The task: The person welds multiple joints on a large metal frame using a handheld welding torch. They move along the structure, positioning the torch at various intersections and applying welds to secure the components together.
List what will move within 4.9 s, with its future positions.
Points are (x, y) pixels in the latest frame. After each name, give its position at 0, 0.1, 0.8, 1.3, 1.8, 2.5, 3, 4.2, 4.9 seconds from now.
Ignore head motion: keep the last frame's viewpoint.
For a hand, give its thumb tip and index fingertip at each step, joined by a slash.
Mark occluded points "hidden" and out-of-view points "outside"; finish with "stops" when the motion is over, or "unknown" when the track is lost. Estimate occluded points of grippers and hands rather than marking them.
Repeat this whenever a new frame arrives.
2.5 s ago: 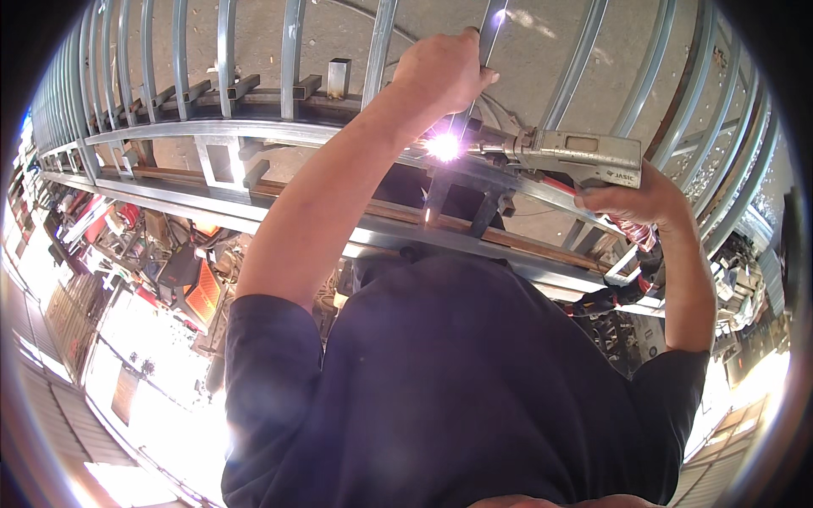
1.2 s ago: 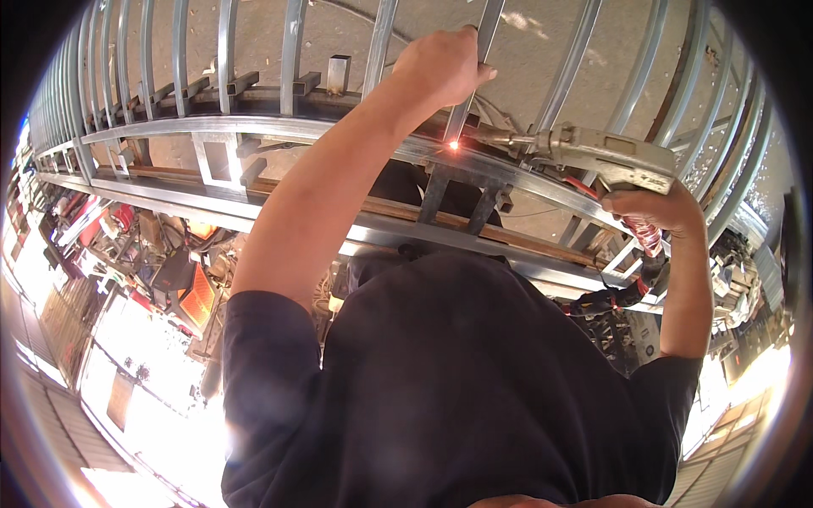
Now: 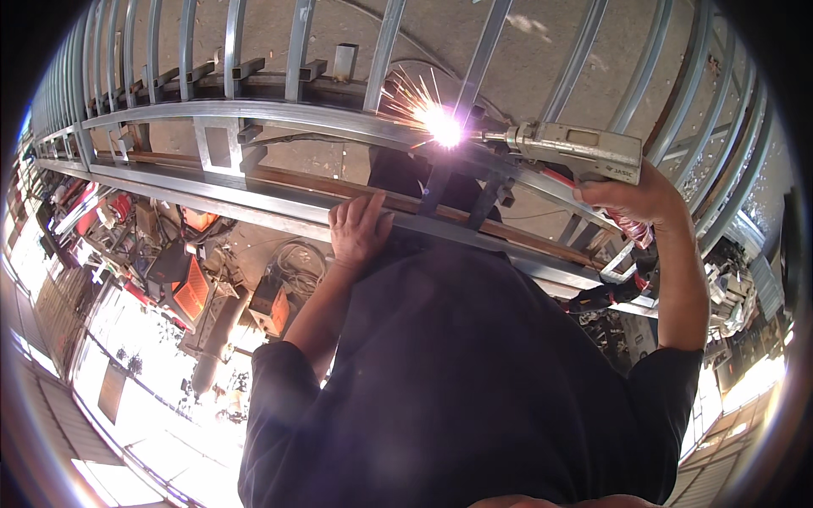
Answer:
handheld welding torch: (578, 147) (578, 147) (624, 164) (591, 169) (584, 156) (583, 157) (586, 159) (213, 193) (215, 178)
black torch cable with red tape: (610, 293) (610, 294) (572, 350) (564, 341) (581, 321) (588, 310) (586, 311) (278, 341) (275, 299)
left hand: (388, 217)/(381, 192) (388, 217)/(381, 192) (396, 208)/(390, 188) (395, 212)/(389, 195) (393, 215)/(386, 196) (391, 218)/(384, 197) (390, 218)/(385, 197) (260, 148)/(211, 130) (256, 148)/(212, 128)
right hand: (582, 198)/(575, 162) (581, 197)/(576, 162) (613, 236)/(614, 178) (578, 219)/(579, 185) (578, 205)/(574, 172) (576, 204)/(577, 168) (581, 205)/(581, 173) (212, 235)/(224, 170) (230, 195)/(202, 157)

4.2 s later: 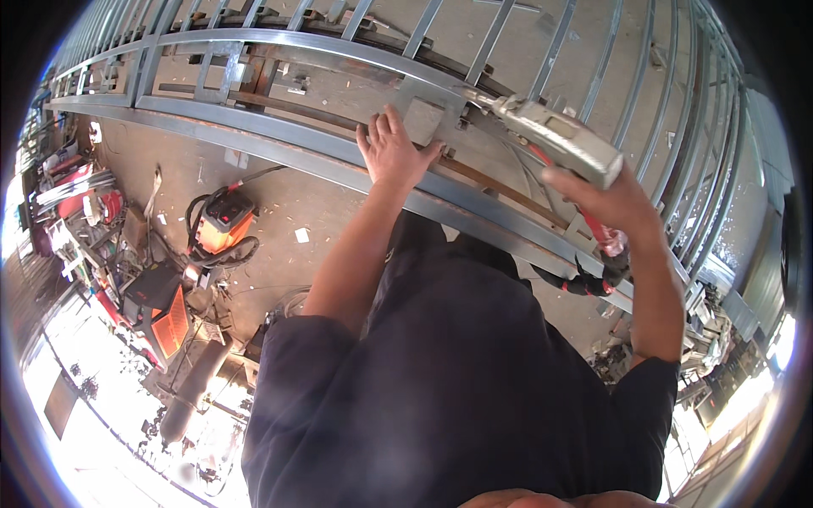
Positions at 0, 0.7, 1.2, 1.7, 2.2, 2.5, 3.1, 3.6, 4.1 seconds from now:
handheld welding torch: (561, 140) (445, 141) (445, 141) (451, 144) (486, 179) (493, 176) (493, 177) (501, 179) (497, 154)
black torch cable with red tape: (582, 284) (518, 272) (521, 274) (524, 278) hidden hidden hidden hidden (559, 267)
left hand: (437, 145)/(386, 105) (443, 142)/(391, 104) (432, 142)/(391, 102) (443, 143)/(391, 103) (444, 143)/(392, 103) (443, 144)/(392, 103) (443, 143)/(391, 102) (442, 141)/(392, 101) (290, 148)/(298, 162)
right hand: (548, 172)/(549, 130) (453, 165)/(450, 113) (456, 169)/(448, 114) (462, 172)/(457, 115) (490, 206)/(492, 149) (504, 205)/(502, 150) (497, 206)/(500, 150) (511, 210)/(511, 155) (493, 195)/(491, 157)

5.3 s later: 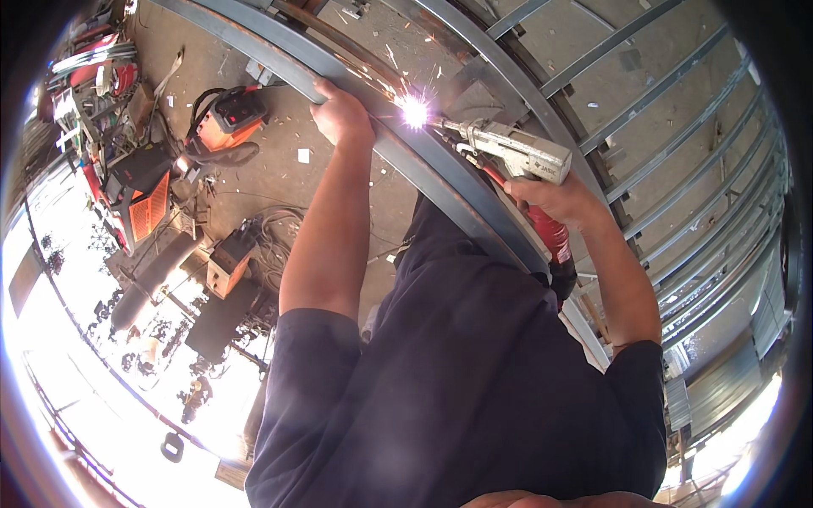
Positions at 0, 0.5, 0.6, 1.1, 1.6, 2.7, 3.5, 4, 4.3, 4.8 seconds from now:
handheld welding torch: (523, 150) (532, 156) (549, 162) (557, 193) (557, 194) (593, 218) (616, 374) (607, 337) (595, 322) (593, 315)
black torch cable with red tape: (561, 282) (565, 288) (569, 293) (581, 311) (583, 311) (578, 328) (556, 386) (578, 394) (577, 388) (573, 385)
left hand: (315, 80)/(326, 101) (317, 78)/(325, 102) (317, 79)/(324, 103) (314, 78)/(322, 103) (313, 79)/(325, 100) (314, 77)/(321, 102) (498, 195)/(476, 162) (580, 266)/(579, 227) (582, 275)/(581, 232) (583, 277)/(583, 234)
right hand: (510, 188)/(500, 157) (518, 190)/(515, 175) (533, 199)/(531, 184) (548, 229)/(542, 199) (546, 230)/(539, 202) (573, 250)/(571, 234) (598, 379)/(625, 364) (593, 350)/(621, 326) (584, 335)/(610, 310) (582, 327)/(611, 305)

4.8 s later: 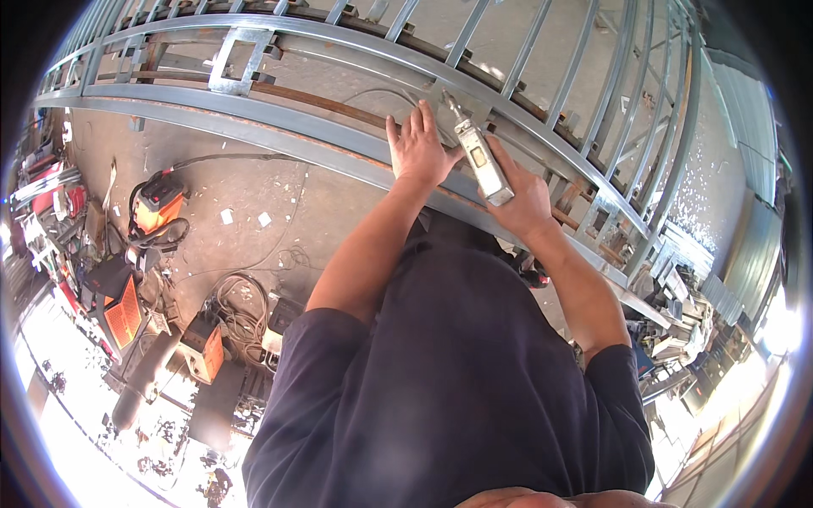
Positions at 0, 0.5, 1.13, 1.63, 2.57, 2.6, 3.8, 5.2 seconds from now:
handheld welding torch: (483, 163) (574, 242) (472, 150) (473, 148) (484, 162) (486, 166) (507, 175) (515, 177)
black torch cable with red tape: (532, 276) (525, 278) (511, 257) (514, 257) (510, 263) (510, 264) (513, 276) (517, 278)
right hand: (485, 190)/(493, 135) (551, 257)/(580, 213) (482, 183)/(479, 121) (479, 174)/(479, 120) (487, 192)/(491, 131) (489, 197)/(493, 135) (505, 207)/(518, 150) (506, 205)/(524, 148)

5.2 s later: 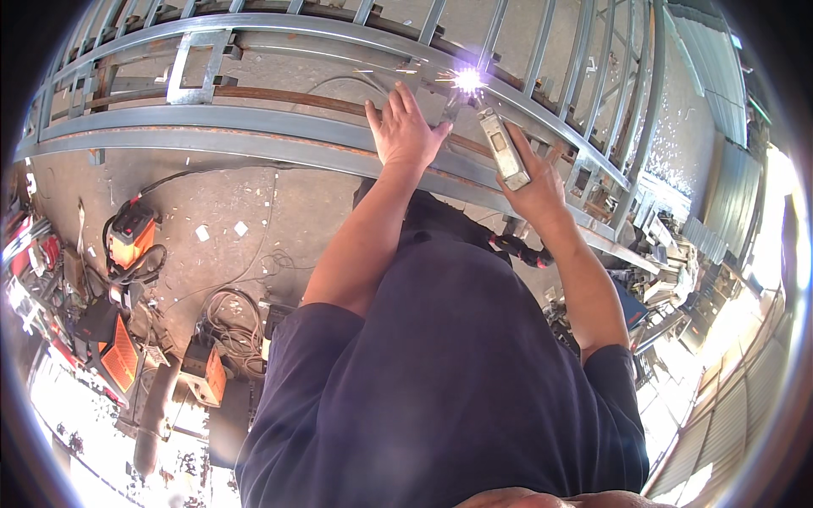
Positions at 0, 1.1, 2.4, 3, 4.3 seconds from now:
handheld welding torch: (503, 149) (730, 173) (480, 102) (480, 101) (525, 124)
black torch cable with red tape: (518, 248) (530, 261) (545, 225) (548, 222) (565, 233)
left hand: (446, 125)/(396, 82) (430, 249)/(430, 228) (450, 254)/(451, 247) (453, 254)/(453, 247) (471, 244)/(473, 234)
right hand: (497, 178)/(509, 120) (729, 173)/(706, 145) (486, 117)/(466, 114) (484, 118)/(463, 106) (531, 141)/(517, 135)

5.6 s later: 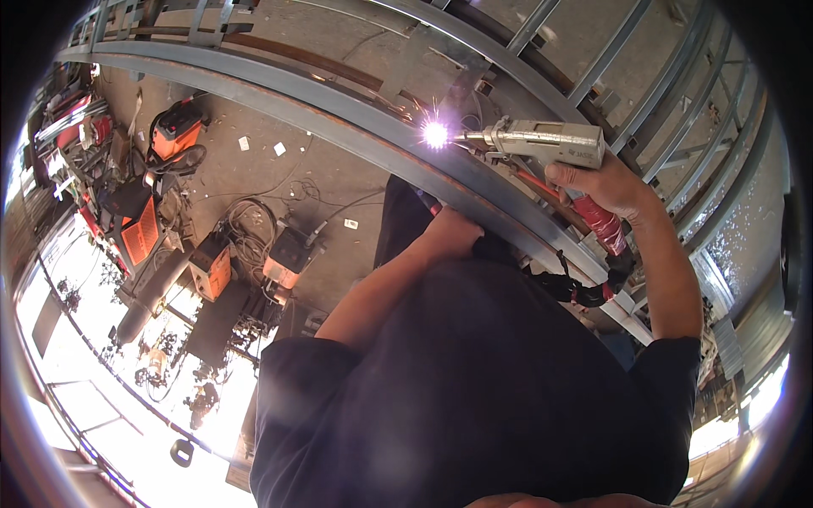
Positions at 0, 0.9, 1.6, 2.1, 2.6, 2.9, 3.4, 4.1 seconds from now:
handheld welding torch: (549, 142) (690, 285) (733, 376) (758, 369) hidden (734, 140) (654, 86) (634, 74)
black torch cable with red tape: (568, 288) (506, 336) (543, 363) (597, 352) (636, 365) (644, 332) (674, 267) (678, 240)
left hand: (471, 242)/(477, 235) (438, 278)/(449, 266) (525, 357)/(527, 345) (583, 358)/(586, 340) (593, 312)/(603, 285) (539, 149)/(535, 125) (544, 9)/(515, 3) (544, 12)/(517, 4)
right hand: (546, 170)/(537, 149) (679, 318)/(671, 288) (729, 388)/(734, 363) unknown

